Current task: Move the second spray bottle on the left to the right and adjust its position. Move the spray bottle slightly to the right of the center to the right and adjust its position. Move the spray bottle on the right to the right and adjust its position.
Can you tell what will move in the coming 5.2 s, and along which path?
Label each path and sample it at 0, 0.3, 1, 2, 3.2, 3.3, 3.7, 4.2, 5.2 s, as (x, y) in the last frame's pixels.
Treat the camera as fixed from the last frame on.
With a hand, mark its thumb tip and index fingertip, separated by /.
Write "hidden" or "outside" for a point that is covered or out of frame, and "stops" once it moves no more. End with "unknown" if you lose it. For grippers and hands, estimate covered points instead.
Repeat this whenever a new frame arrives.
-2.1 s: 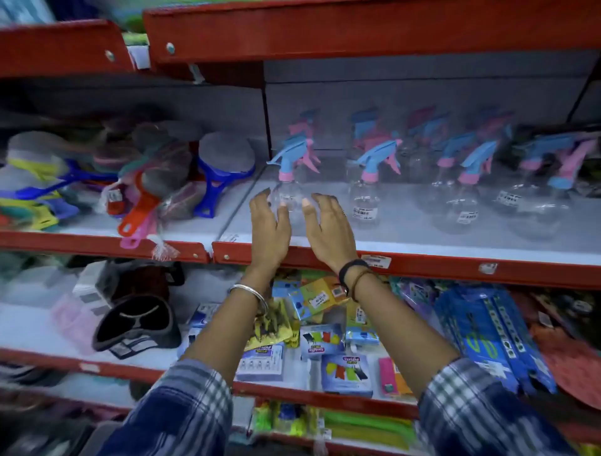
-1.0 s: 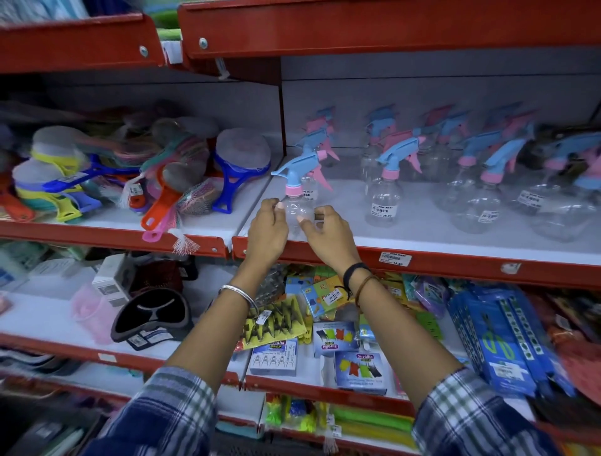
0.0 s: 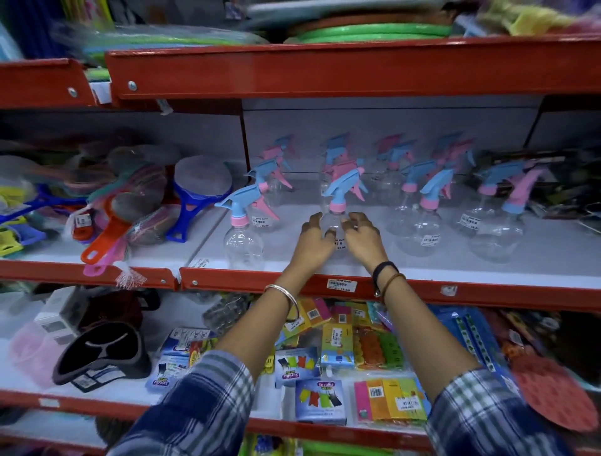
clear spray bottle with blue head and pink trigger: (336, 214) (336, 228) (335, 234) stops
clear spray bottle with blue head and pink trigger: (425, 212) (425, 212) (425, 212) (432, 227) (491, 232) (481, 228) (447, 230) (432, 237) (439, 239)
left hand: (331, 228)/(321, 214) (331, 242)/(322, 223) (391, 259)/(389, 248) (428, 246)/(409, 225) (493, 254)/(456, 206) (483, 251)/(449, 214) (453, 257)/(434, 225) (438, 266)/(421, 233) (511, 246)/(491, 225)
right hand: (345, 218)/(347, 215) (346, 230)/(347, 225) (409, 229)/(406, 227) (441, 233)/(439, 231) (505, 229)/(503, 211) (491, 231)/(489, 213) (455, 232)/(441, 234) (442, 237)/(436, 245) (532, 225)/(516, 223)

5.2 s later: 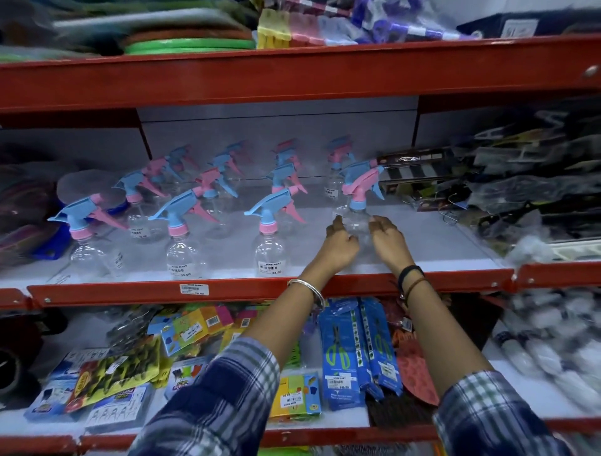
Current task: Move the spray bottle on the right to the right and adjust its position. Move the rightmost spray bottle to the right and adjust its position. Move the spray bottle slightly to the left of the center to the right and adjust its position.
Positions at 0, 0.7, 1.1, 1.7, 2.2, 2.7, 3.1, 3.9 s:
clear spray bottle with pink head and blue trigger: (357, 212) (366, 233) stops
left hand: (351, 239)/(343, 220) (357, 261)/(342, 237) (362, 246)/(357, 231) (363, 247)/(349, 231) (296, 264)/(295, 251) (243, 252)/(252, 239) (249, 250)/(259, 237) (141, 265)/(146, 250)
right hand: (373, 218)/(367, 217) (385, 230)/(376, 242) (393, 237)/(379, 257) (396, 236)/(375, 250) (363, 250)/(355, 251) (283, 252)/(284, 263) (296, 251)/(290, 269) (190, 254)/(207, 244)

